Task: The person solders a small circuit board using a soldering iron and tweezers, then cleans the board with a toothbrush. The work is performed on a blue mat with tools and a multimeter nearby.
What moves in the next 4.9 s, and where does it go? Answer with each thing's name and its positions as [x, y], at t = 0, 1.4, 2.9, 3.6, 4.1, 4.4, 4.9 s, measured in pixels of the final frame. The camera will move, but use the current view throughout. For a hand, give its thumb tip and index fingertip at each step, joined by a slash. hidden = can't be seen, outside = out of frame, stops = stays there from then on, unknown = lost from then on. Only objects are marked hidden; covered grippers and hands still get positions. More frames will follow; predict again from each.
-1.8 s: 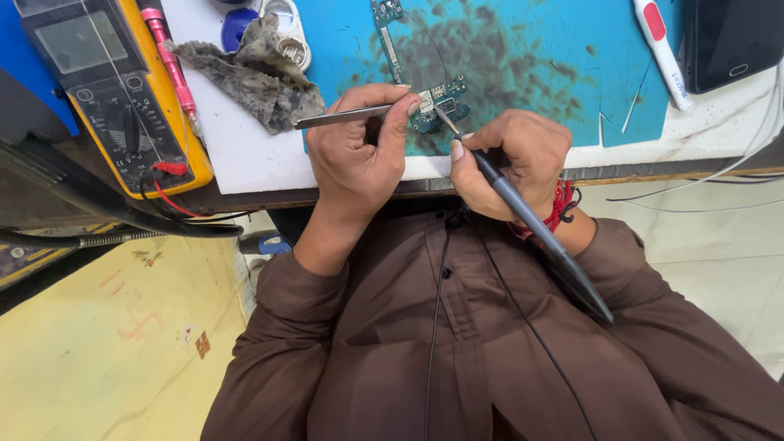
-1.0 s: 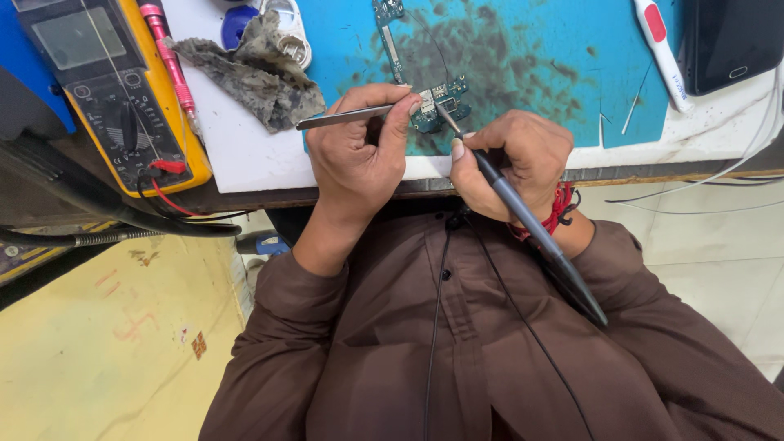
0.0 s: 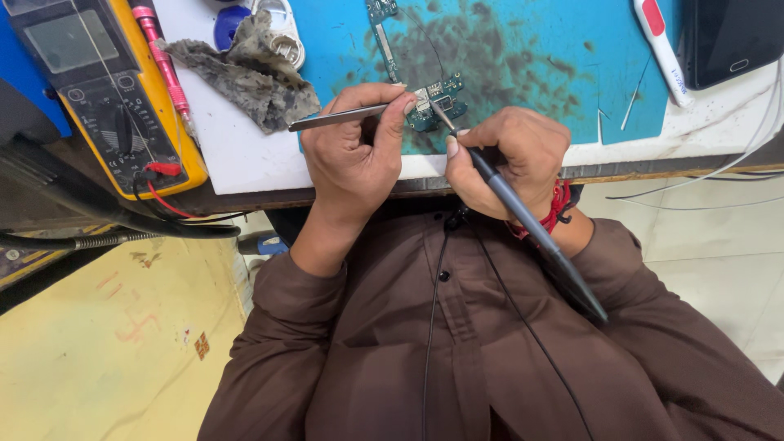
blue-grey soldering iron: [510, 198] [519, 195] [514, 197] [527, 198] [540, 199] [532, 206] [533, 208]
right hand: [453, 141]/[475, 140] [458, 130]/[479, 135] [457, 140]/[478, 141] [466, 138]/[488, 139] [478, 139]/[499, 142] [472, 149]/[493, 150] [470, 153]/[491, 152]

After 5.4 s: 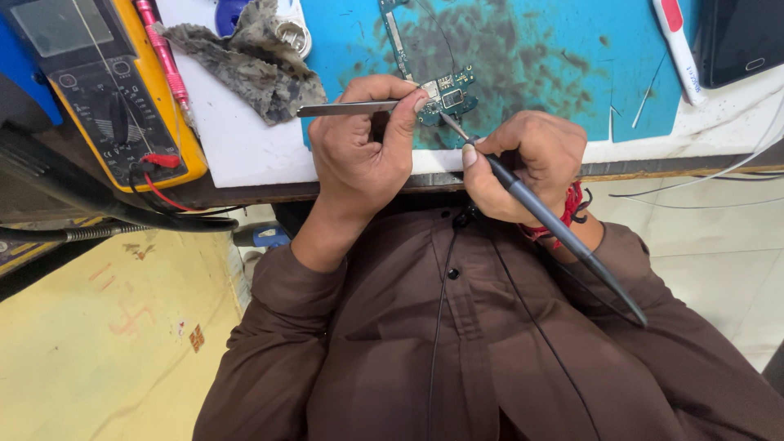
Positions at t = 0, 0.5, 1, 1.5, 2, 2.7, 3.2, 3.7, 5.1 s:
blue-grey soldering iron: [534, 206] [534, 206] [533, 206] [531, 205] [526, 202] [523, 201] [569, 172] [567, 194] [528, 113]
metal tweezers: [360, 108] [361, 107] [362, 107] [362, 108] [363, 108] [362, 107] [319, 103] [303, 121] [319, 164]
green phone circuit board: [432, 88] [432, 88] [432, 88] [432, 88] [432, 88] [432, 88] [432, 88] [432, 88] [482, 60]
left hand: [421, 93]/[410, 90] [421, 93]/[410, 90] [423, 94]/[411, 92] [423, 94]/[411, 92] [423, 93]/[411, 90] [422, 94]/[411, 91] [362, 91]/[355, 74] [334, 105]/[334, 83] [364, 133]/[348, 108]
right hand: [472, 146]/[494, 149] [472, 146]/[495, 148] [471, 144]/[497, 148] [473, 143]/[494, 146] [470, 140]/[494, 145] [470, 141]/[491, 142] [522, 108]/[536, 107] [509, 143]/[511, 119] [496, 88]/[528, 25]

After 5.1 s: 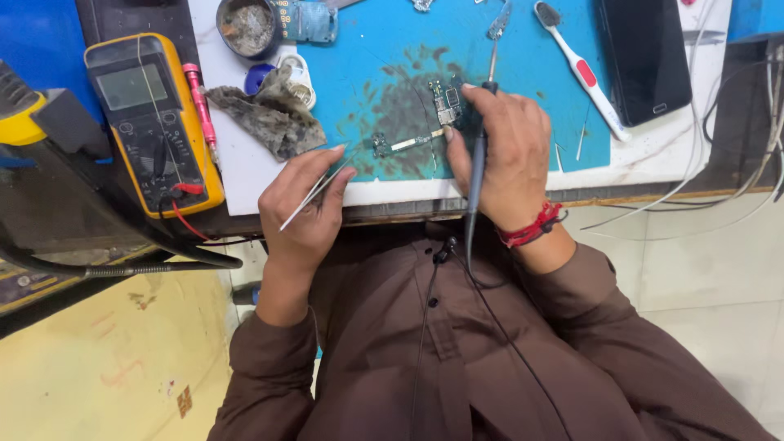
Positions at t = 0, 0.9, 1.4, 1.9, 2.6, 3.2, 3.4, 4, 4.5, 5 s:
blue-grey soldering iron: [479, 153] [455, 200] [448, 161] [430, 144] [449, 169] [485, 180] [482, 196] [486, 207] stops
metal tweezers: [312, 194] [322, 175] [330, 176] [313, 172] [318, 171] [344, 148] [355, 147] stops
green phone circuit board: [442, 115] [435, 99] [422, 88] [405, 73] [377, 84] [352, 81] stops
left hand: [350, 169]/[337, 149] [357, 148]/[352, 145] [369, 150]/[361, 145] [356, 153]/[347, 140] [362, 158]/[349, 143] [387, 130]/[381, 123] [396, 132]/[389, 127] stops
right hand: [454, 135]/[470, 89] [416, 163]/[412, 146] [409, 133]/[417, 96] [388, 132]/[416, 77] [410, 166]/[421, 105] [450, 157]/[452, 116] [442, 164]/[452, 148] [440, 165]/[456, 160] stops

